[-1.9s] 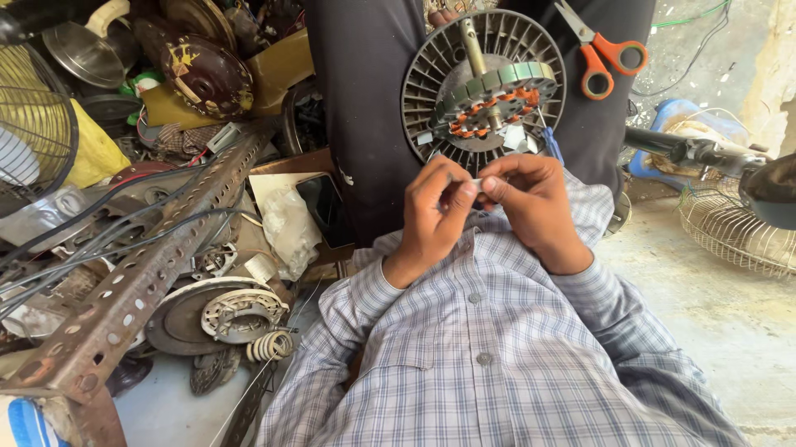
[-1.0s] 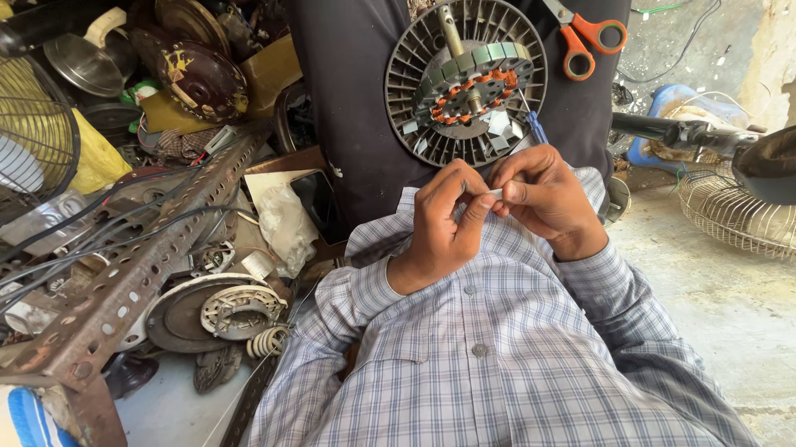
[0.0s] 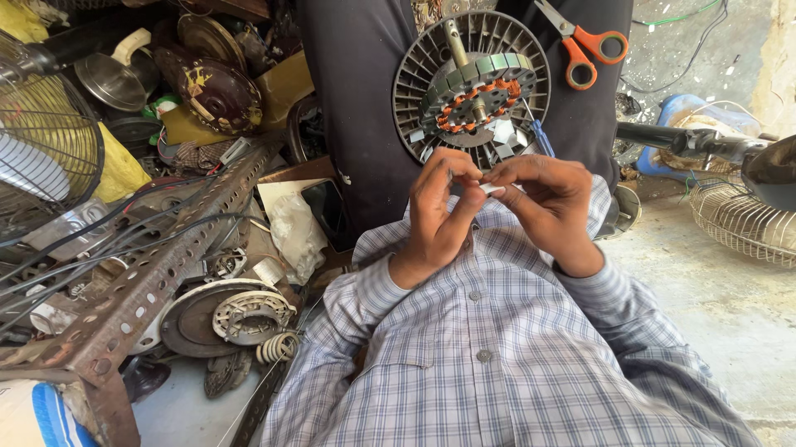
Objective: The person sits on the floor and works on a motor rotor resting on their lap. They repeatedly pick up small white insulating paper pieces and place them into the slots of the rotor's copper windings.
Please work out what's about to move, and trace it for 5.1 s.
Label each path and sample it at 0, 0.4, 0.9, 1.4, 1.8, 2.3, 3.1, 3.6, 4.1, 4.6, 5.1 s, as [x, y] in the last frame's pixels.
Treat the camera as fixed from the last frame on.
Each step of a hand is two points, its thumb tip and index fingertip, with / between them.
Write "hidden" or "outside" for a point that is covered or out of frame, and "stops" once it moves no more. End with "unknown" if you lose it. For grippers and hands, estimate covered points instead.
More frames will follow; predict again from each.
small white insulating paper piece: [491, 189] [494, 187] [494, 190] [491, 185] [493, 185] [497, 186] [486, 170] [495, 113] [478, 102] stops
left hand: [479, 187]/[479, 180] [491, 193]/[494, 182] [493, 184]/[488, 185] [489, 182]/[484, 181] [492, 183]/[486, 179] [492, 187]/[487, 183] [482, 169]/[476, 163] [482, 121]/[468, 91] [465, 105]/[438, 53] [455, 94]/[450, 63] [460, 100]/[458, 78]
right hand: [491, 188]/[495, 177] [501, 184]/[500, 178] [499, 189]/[516, 182] [500, 189]/[498, 179] [497, 185]/[500, 177] [499, 187]/[500, 179] [488, 179]/[493, 158] [503, 119]/[508, 106] [492, 101]/[490, 91] [487, 104]/[487, 93] [485, 100]/[488, 89]

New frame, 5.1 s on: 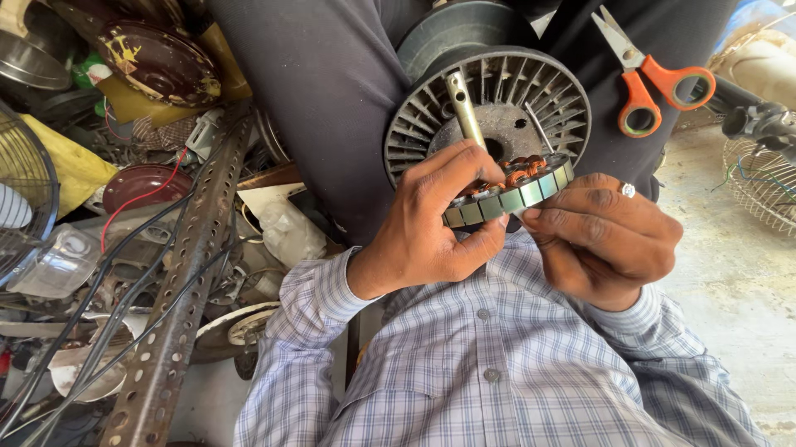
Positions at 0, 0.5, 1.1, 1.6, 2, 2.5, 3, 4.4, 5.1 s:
motor rotor with copper windings and shaft: [504, 192] [507, 188] [504, 189] [501, 190] [498, 190] [499, 183] [495, 185] [499, 193] [491, 212]
left hand: [500, 215]/[499, 188] [502, 211]/[501, 183] [504, 211]/[501, 181] [499, 210]/[497, 179] [492, 207]/[488, 185] [492, 208]/[484, 175] [500, 217]/[482, 174] [505, 213]/[487, 179] [456, 245]/[435, 202]
right hand: [533, 207]/[541, 209] [527, 215]/[534, 197] [530, 207]/[536, 199] [529, 210]/[519, 200] [527, 214]/[513, 203] [524, 201]/[518, 196] [518, 214]/[553, 201] [522, 202]/[534, 203] [524, 204]/[566, 169]

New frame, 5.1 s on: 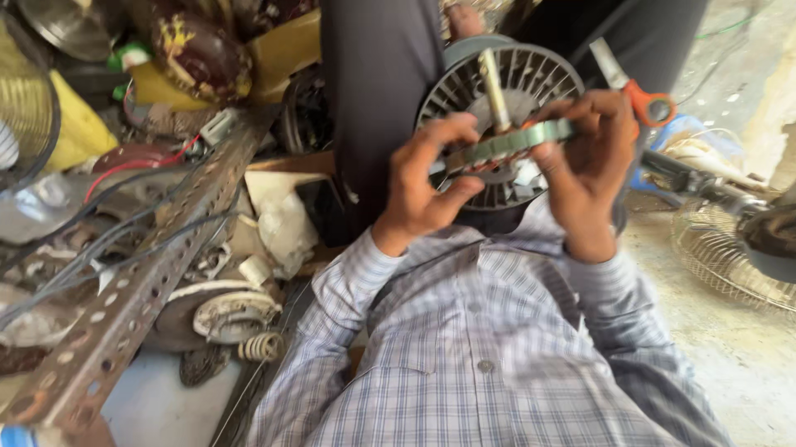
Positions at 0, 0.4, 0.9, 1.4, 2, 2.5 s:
small white insulating paper piece: hidden [451, 183] [481, 204] [497, 233] [508, 255] [513, 240]
left hand: [477, 163]/[464, 124] [453, 189]/[441, 179] [471, 206]/[471, 211] [500, 237]/[490, 235] [513, 261]/[505, 256] [508, 244]/[505, 245]
right hand: [536, 141]/[571, 116] [600, 172]/[627, 142] [489, 217]/[491, 201] [511, 227]/[504, 218] [520, 259]/[514, 246] [523, 250]/[522, 235]

